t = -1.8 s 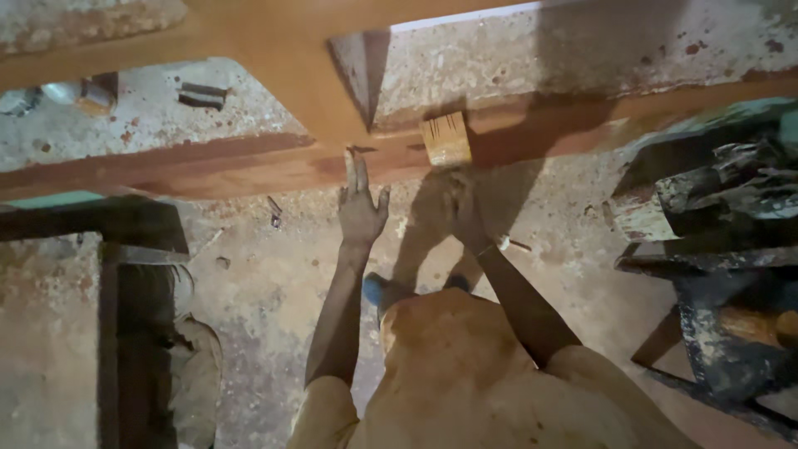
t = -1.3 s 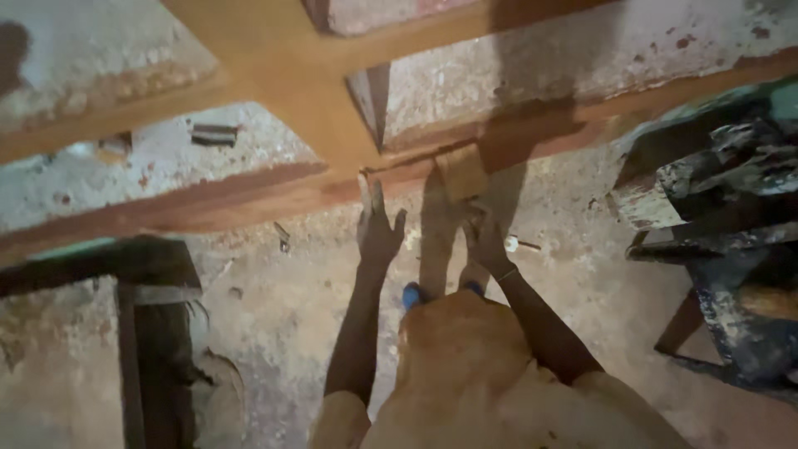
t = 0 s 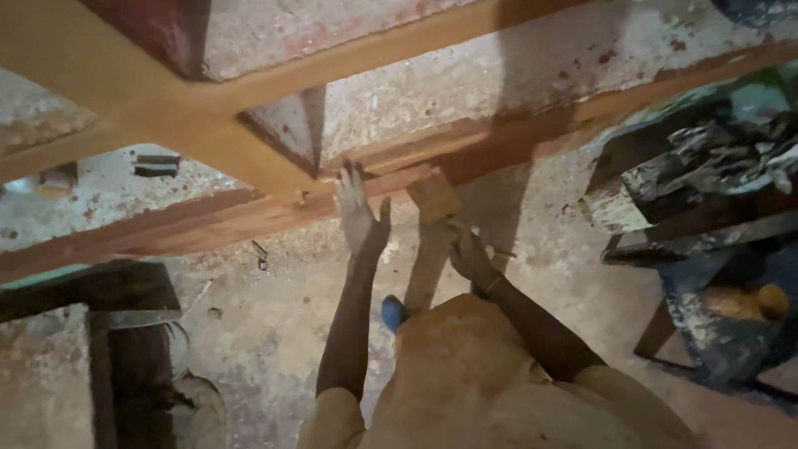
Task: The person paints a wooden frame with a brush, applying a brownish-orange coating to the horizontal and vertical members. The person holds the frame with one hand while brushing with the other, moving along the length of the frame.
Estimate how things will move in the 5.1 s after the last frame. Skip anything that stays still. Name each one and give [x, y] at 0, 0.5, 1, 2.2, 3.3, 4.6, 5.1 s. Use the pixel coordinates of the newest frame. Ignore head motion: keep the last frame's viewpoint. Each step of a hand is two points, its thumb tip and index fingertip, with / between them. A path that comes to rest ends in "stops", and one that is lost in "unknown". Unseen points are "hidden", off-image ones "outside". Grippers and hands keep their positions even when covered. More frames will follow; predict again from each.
wide flat paintbrush: [438, 201] [498, 209] [460, 207] [379, 228] [427, 200] [581, 161] [599, 157]
left hand: [389, 200]/[354, 167] [387, 197]/[356, 171] [385, 194]/[359, 172] [363, 180]/[367, 163] [383, 189]/[360, 163] [431, 182]/[407, 151] [432, 178]/[410, 148]
right hand: [455, 242]/[455, 219] [498, 248]/[494, 234] [459, 237]/[461, 217] [402, 264]/[398, 243] [437, 245]/[439, 220] [580, 206]/[584, 182] [591, 199]/[598, 175]

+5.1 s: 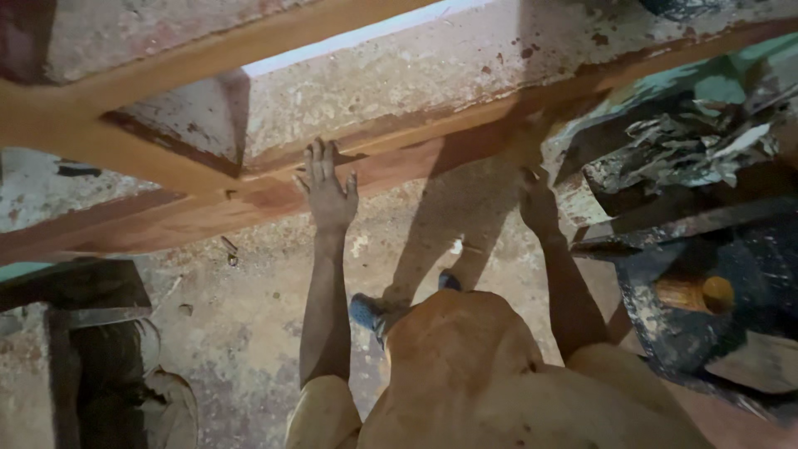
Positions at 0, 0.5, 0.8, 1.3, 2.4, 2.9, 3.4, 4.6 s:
wide flat paintbrush: [527, 147] [479, 152] [554, 140] [510, 153] [406, 186] [281, 229] [475, 180] [437, 163]
left hand: [354, 172]/[327, 142] [356, 174]/[328, 141] [356, 174]/[326, 140] [354, 175]/[324, 142] [280, 164]/[275, 139] [277, 167]/[280, 143] [293, 173]/[301, 146] [347, 199]/[307, 162]
right hand: [522, 189]/[527, 166] [493, 196]/[495, 173] [516, 185]/[531, 163] [472, 195]/[480, 176] [391, 208]/[382, 206] [298, 259]/[294, 236] [458, 216]/[471, 199] [422, 205]/[437, 185]

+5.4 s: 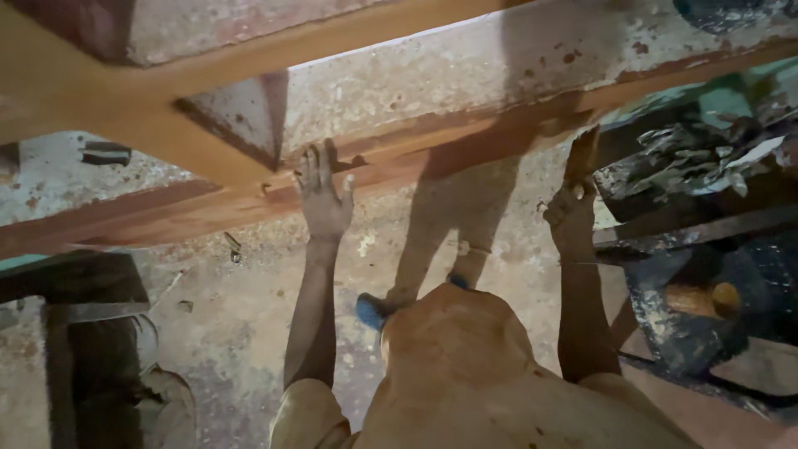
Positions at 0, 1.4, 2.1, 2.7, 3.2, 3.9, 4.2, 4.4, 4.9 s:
wide flat paintbrush: [580, 160] [426, 158] [561, 141] [591, 127] [434, 180] [577, 132] [430, 169] [509, 141] [560, 127]
left hand: [351, 177]/[320, 146] [382, 175]/[353, 138] [427, 169]/[394, 131] [419, 166]/[384, 128] [404, 164]/[370, 126] stops
right hand: [578, 190]/[580, 180] [462, 192]/[466, 173] [577, 167]/[574, 161] [599, 171]/[600, 149] [459, 205]/[464, 184] [550, 172]/[564, 153] [481, 191]/[491, 169] [502, 181]/[511, 158] [550, 163]/[567, 142]

